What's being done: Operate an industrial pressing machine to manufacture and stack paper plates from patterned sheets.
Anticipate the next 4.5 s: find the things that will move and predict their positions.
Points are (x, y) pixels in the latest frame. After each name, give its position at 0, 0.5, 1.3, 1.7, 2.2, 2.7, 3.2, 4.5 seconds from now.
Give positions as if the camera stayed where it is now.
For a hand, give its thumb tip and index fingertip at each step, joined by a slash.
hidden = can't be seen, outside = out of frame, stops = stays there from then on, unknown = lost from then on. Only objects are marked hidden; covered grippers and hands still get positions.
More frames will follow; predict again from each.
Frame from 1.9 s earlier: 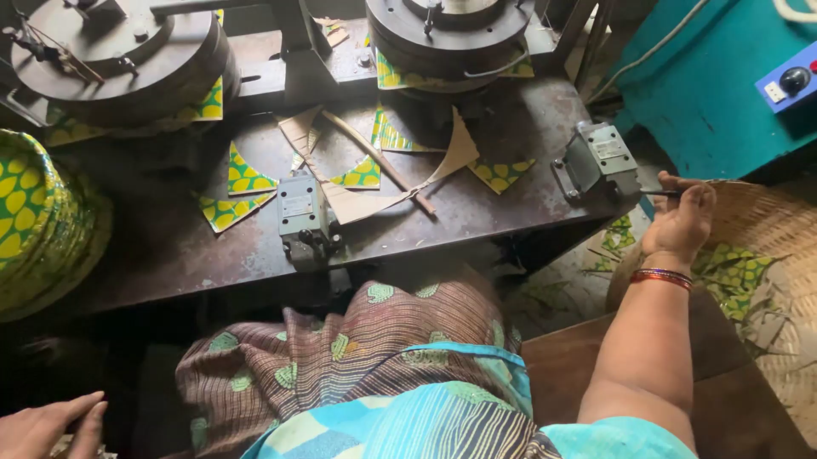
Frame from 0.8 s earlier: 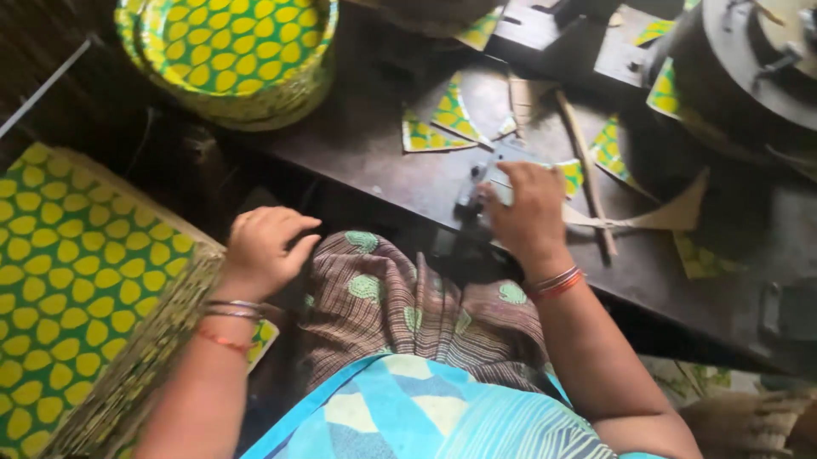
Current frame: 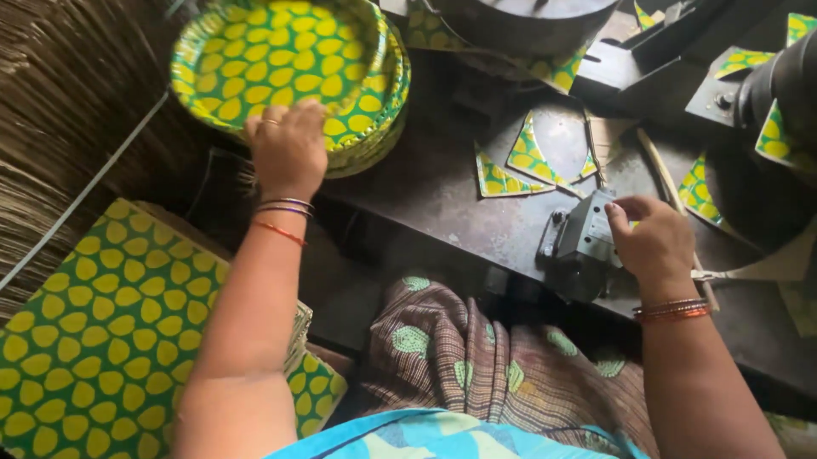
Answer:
black control lever: (631, 265) (615, 259) (591, 261) (587, 266) (583, 280) (587, 279) (614, 271) hidden
green and yellow paper plate: (278, 64) (298, 64) (311, 57) stops
green and yellow paper plate: hidden hidden hidden hidden (507, 19) (512, 61) (329, 78) (399, 184)
left hand: (320, 121)/(322, 112) (339, 149)/(327, 139) (505, 79)/(498, 67) (491, 27)/(493, 28) (472, 20)/(486, 24) (465, 121)/(448, 111) (295, 158)/(268, 140) (298, 184)/(281, 166)
right hand: (609, 208)/(617, 207) (594, 206)/(600, 205) (584, 204)/(589, 204) (580, 208)/(586, 206) (574, 235)/(579, 223) (580, 238)/(584, 234) (593, 234)/(598, 230) (682, 171)/(682, 164)

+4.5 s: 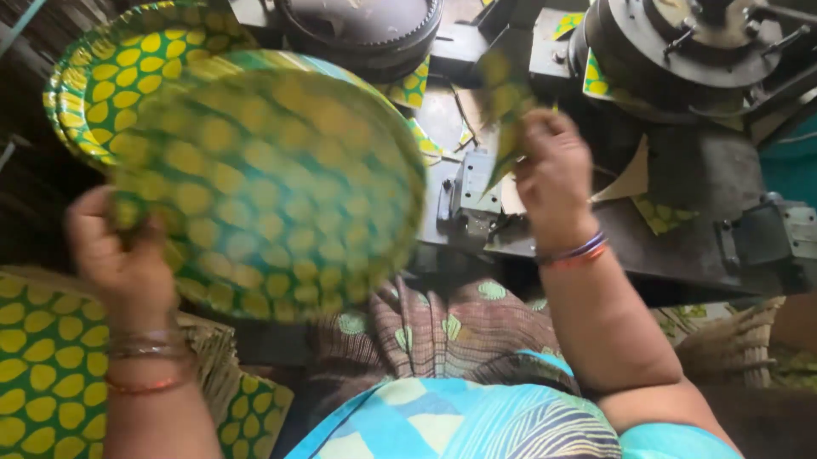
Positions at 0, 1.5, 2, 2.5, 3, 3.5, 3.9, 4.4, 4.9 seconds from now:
green and yellow paper plate: (271, 191) (148, 109) (128, 91) stops
green and yellow patterned sheet: (51, 370) (51, 370) (51, 370) outside (358, 238) (377, 45) (334, 29) (336, 27) (358, 25)
curved paper offcut: (508, 108) (531, 237) stops
left hand: (169, 217)/(142, 202) (213, 198)/(190, 162) (219, 389)/(150, 367) outside (139, 334)/(121, 343) (367, 322)/(363, 300) (354, 322)/(355, 298) (355, 317)/(356, 298) (354, 314)/(351, 295)
right hand: (528, 125)/(527, 119) (532, 192)/(547, 165) unknown

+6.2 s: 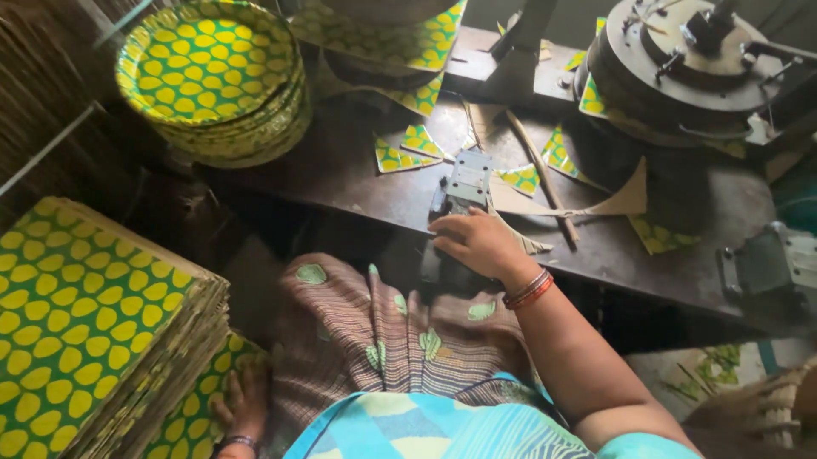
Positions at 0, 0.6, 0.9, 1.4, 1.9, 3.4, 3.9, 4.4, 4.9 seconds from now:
black control lever: (472, 237) (469, 242) (470, 239) (469, 240) (464, 239) (442, 233) (464, 226) (488, 218) (488, 218)
left hand: (259, 390)/(255, 362) (250, 365)/(244, 350) (286, 303)/(277, 286) (358, 306)/(358, 294) (356, 303)/(356, 292) (338, 286)/(342, 273) (280, 272)/(286, 258) (446, 227)/(462, 213) (586, 181)/(589, 169)
right hand: (438, 246)/(433, 231) (436, 245)/(430, 228) (440, 244)/(433, 227) (439, 244)/(435, 228) (435, 243)/(430, 226) (411, 238)/(412, 223) (691, 227)/(721, 205) outside outside

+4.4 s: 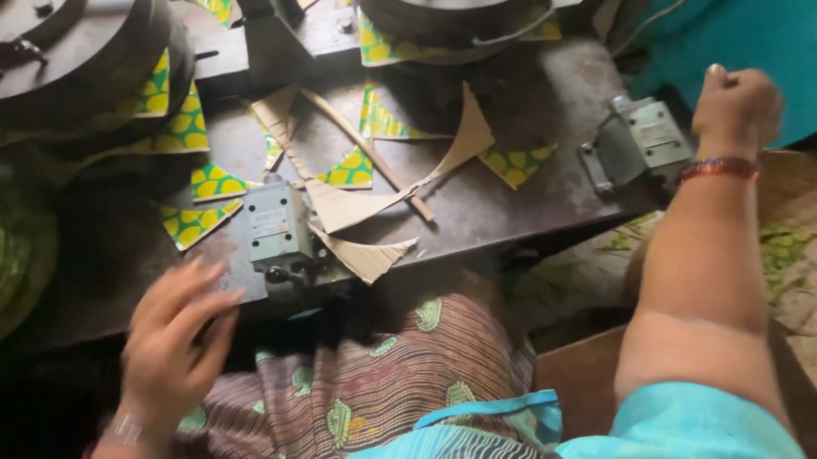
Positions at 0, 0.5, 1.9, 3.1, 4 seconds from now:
left hand: (231, 318)/(234, 294) (403, 120)/(403, 101) (38, 356)/(40, 346) outside outside
right hand: (721, 66)/(725, 84) (707, 85)/(715, 90) (699, 106)/(713, 99) (438, 168)/(438, 148) (416, 172)/(411, 150)

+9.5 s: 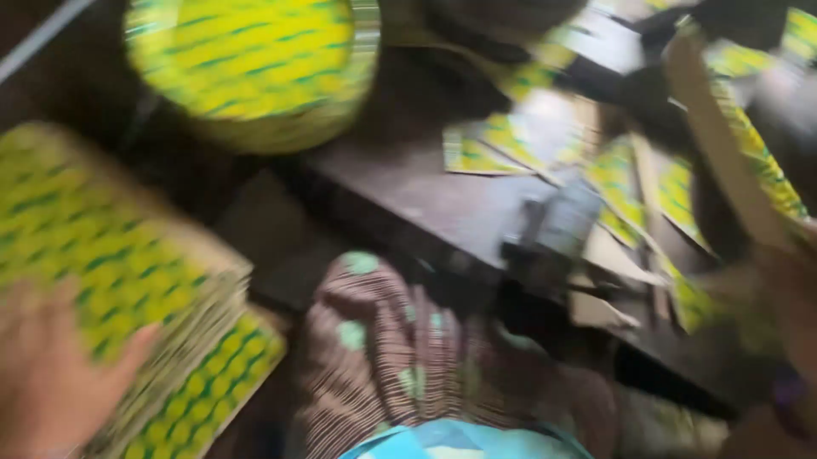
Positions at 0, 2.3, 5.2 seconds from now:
green and yellow paper plate: (738, 138) (471, 203) hidden
green and yellow patterned sheet: (96, 249) (610, 382) (763, 191)
left hand: (153, 343)/(62, 299) (149, 314)/(156, 292) (286, 313)/(285, 302)
right hand: (671, 248)/(680, 222) (747, 446)/(731, 435) outside

